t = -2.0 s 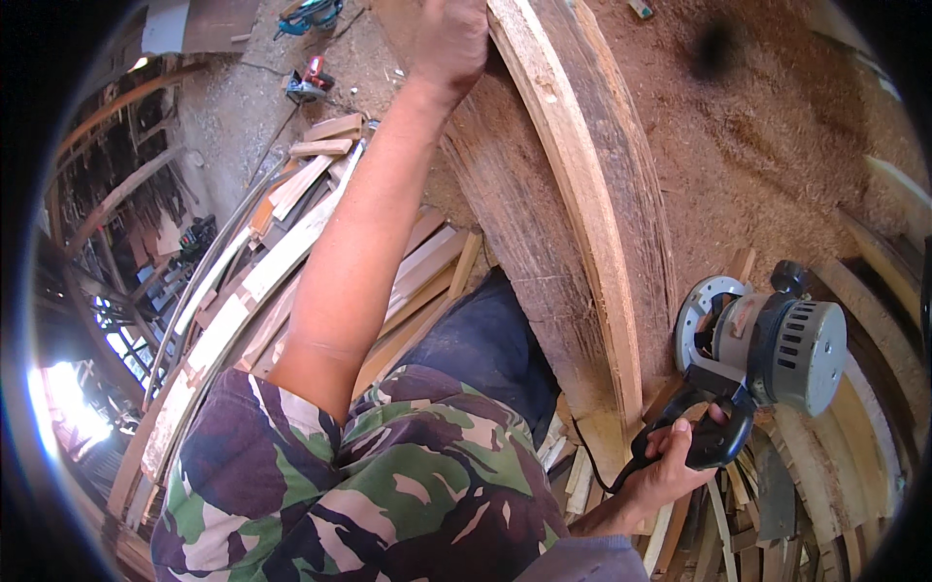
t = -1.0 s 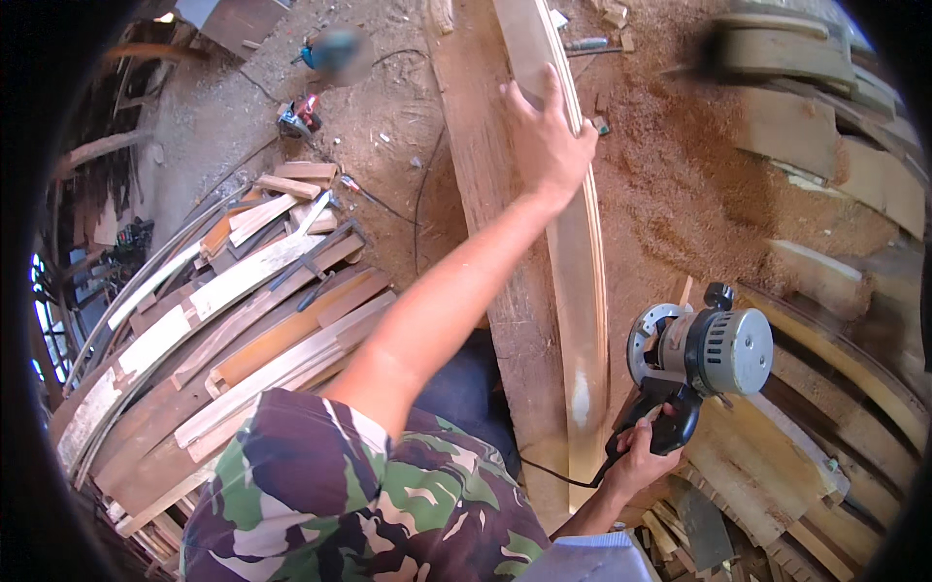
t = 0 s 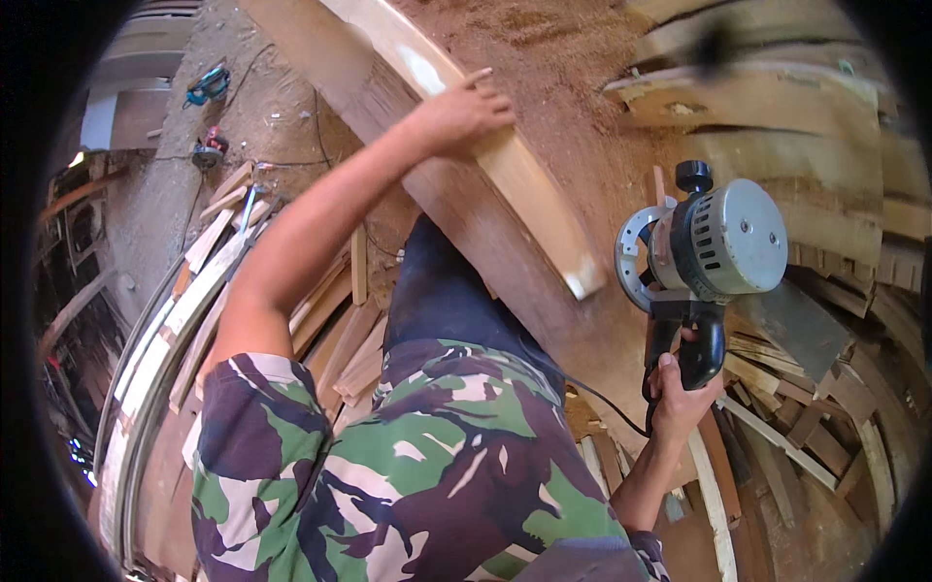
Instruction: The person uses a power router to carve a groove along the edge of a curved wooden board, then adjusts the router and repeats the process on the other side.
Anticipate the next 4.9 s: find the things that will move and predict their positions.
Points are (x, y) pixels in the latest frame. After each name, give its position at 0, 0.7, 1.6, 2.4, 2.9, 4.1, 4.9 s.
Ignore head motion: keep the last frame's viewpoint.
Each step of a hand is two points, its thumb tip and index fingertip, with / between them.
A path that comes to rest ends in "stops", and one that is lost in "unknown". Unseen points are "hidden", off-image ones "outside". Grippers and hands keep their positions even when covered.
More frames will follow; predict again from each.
grey power router with black handle and wooden fence: (696, 252) (672, 247) (615, 164) (610, 168) (605, 164) (662, 236) (652, 247)
long curved pale wooden board: (459, 105) (523, 189) (511, 191) (508, 188) (507, 183) (516, 201) (522, 216)
left hand: (472, 143)/(510, 118) (526, 199)/(511, 137) (548, 185)/(496, 130) (541, 179)/(496, 129) (535, 177)/(496, 131) (464, 129)/(402, 98) (456, 131)/(439, 108)
right hand: (666, 353)/(685, 331) (653, 338)/(667, 317) (630, 251)/(639, 238) (625, 259)/(625, 243) (622, 258)/(623, 238) (665, 290)/(671, 272) (656, 293)/(660, 277)

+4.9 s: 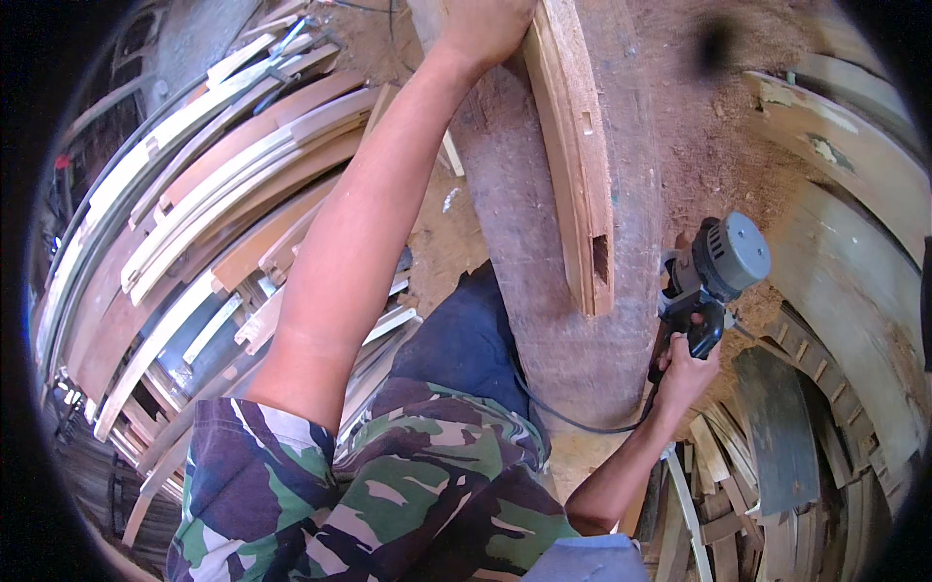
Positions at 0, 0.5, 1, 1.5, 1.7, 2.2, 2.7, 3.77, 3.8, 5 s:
grey power router with black handle and wooden fence: (706, 276) (724, 310) (715, 278) (731, 322) (738, 367) (712, 457) (672, 493) (605, 487) stops
long curved pale wooden board: (568, 116) (375, 132) (523, 133) (409, 184) (429, 180) (554, 128) (427, 447) stops
left hand: outside outside outside outside outside outside (545, 95)/(481, 13) unknown
right hand: (680, 333)/(695, 317) (683, 369)/(706, 353) (681, 325)/(699, 318) (690, 377)/(712, 365) (685, 427)/(711, 415) (641, 529)/(674, 508) (623, 556)/(646, 533) (590, 536)/(608, 517) stops

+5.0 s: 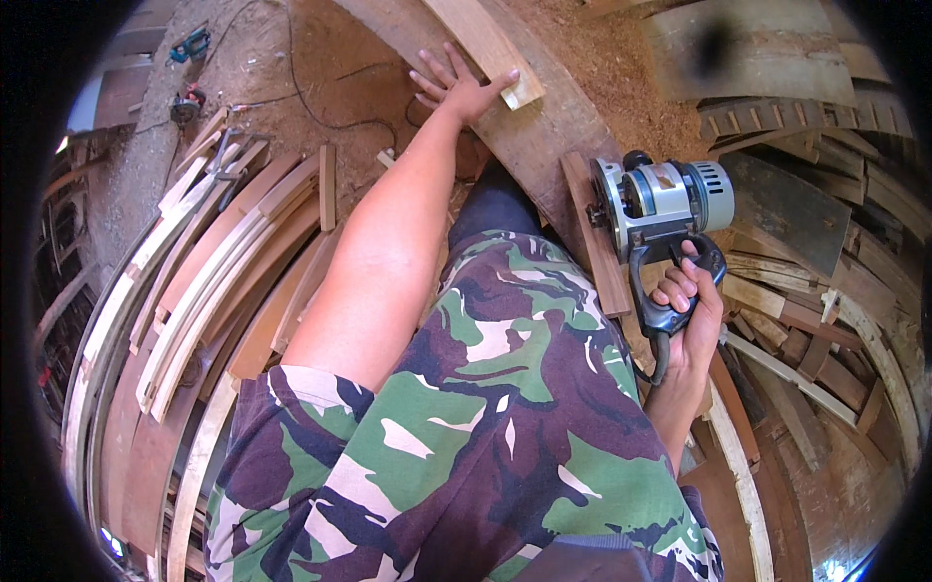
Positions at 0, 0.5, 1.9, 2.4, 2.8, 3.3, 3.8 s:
grey power router with black handle and wooden fence: (657, 207) (656, 207) (657, 206) (657, 205) (659, 205) (636, 200) (568, 190)
right hand: (692, 263)/(689, 243) (692, 264)/(689, 242) (691, 263)/(688, 243) (690, 263)/(687, 241) (692, 262)/(688, 243) (671, 275)/(674, 250) (577, 257)/(570, 247)

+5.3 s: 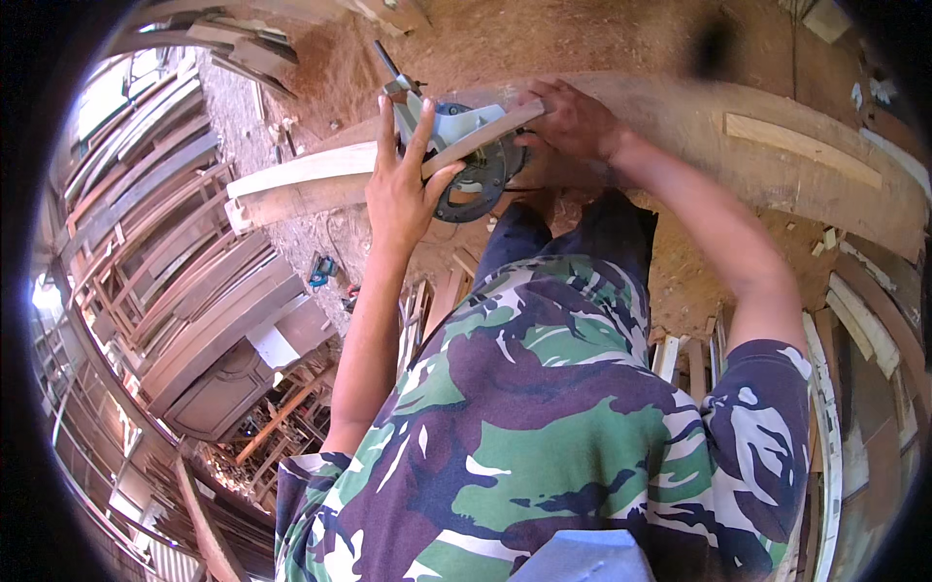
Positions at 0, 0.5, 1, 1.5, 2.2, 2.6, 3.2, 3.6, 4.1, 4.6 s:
grey power router with black handle and wooden fence: (469, 157) (467, 156) (474, 155) (468, 159) (469, 161) (464, 163) (482, 145) (500, 117) (494, 129) (482, 142)
left hand: (463, 163)/(432, 104) (446, 212)/(390, 138) (446, 217)/(395, 161) (459, 253)/(439, 218) (454, 242)/(446, 226) (445, 238)/(436, 220) (442, 215)/(438, 198) (449, 183)/(441, 157) (424, 179)/(400, 166) (392, 175)/(358, 190)
right hand: (523, 140)/(521, 119) (531, 124)/(511, 90) (538, 168)/(529, 119) (502, 179)/(503, 108) (508, 181)/(507, 109) (521, 155)/(515, 89) (527, 91)/(525, 72) (550, 79)/(562, 88) (548, 103)/(546, 77) (532, 140)/(561, 91)

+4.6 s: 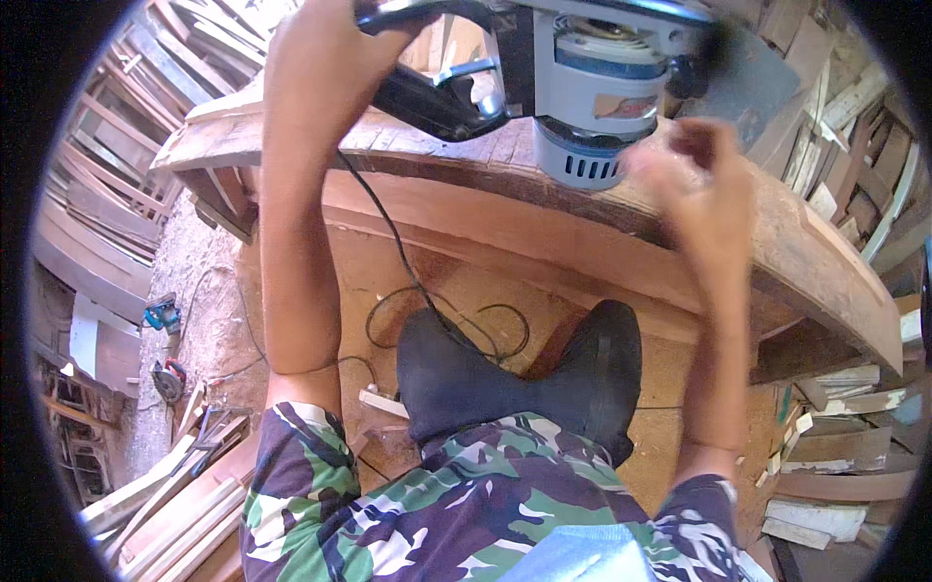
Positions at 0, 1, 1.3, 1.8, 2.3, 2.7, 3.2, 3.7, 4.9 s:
grey power router with black handle and wooden fence: (580, 84) (595, 70) (598, 74) (590, 64) (588, 60) (592, 57) (600, 58) (596, 59) (594, 53)
left hand: (409, 18)/outside (434, 5)/outside (441, 1)/outside outside outside outside outside outside outside
right hand: (635, 150)/(687, 122) (751, 59)/(715, 113) (705, 63)/(692, 80) (705, 115)/(704, 77) (594, 155)/(666, 112) (568, 119)/(645, 97) (576, 118)/(641, 96) (569, 121)/(635, 96) (727, 76)/(713, 53)

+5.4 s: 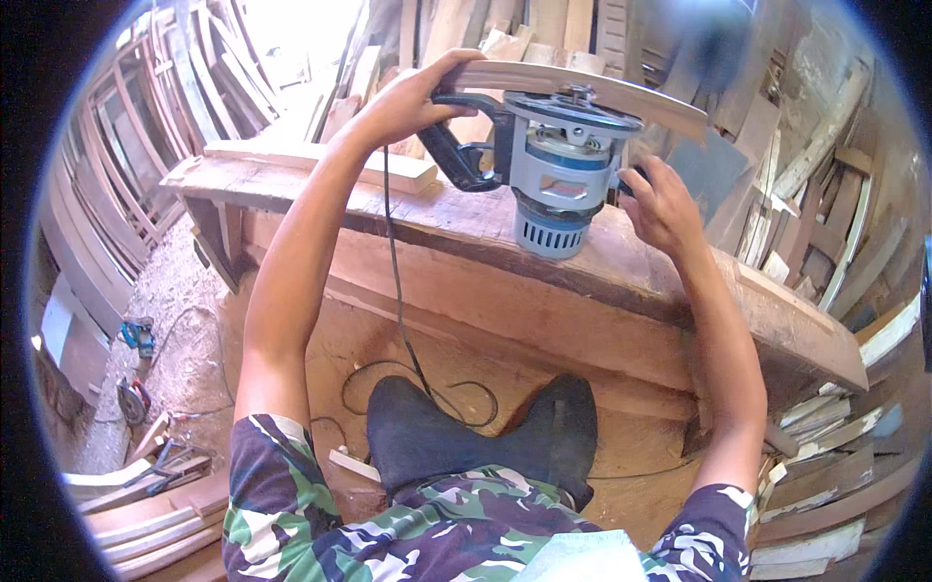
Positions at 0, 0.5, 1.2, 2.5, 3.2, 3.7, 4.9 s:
grey power router with black handle and wooden fence: (558, 164) (557, 167) (555, 180) (551, 181) (425, 89) (359, 124) (322, 135)
left hand: (473, 112)/(478, 58) (470, 115)/(472, 60) (444, 146)/(463, 81) (504, 120)/(488, 136) (358, 195)/(317, 190) (313, 185)/(302, 186) (305, 167)/(298, 162)
right hand: (627, 192)/(627, 170) (619, 192)/(627, 171) (624, 182)/(622, 207) (616, 243)/(593, 241) (451, 93)/(458, 95) (393, 133)/(389, 128) (349, 150)/(344, 145)

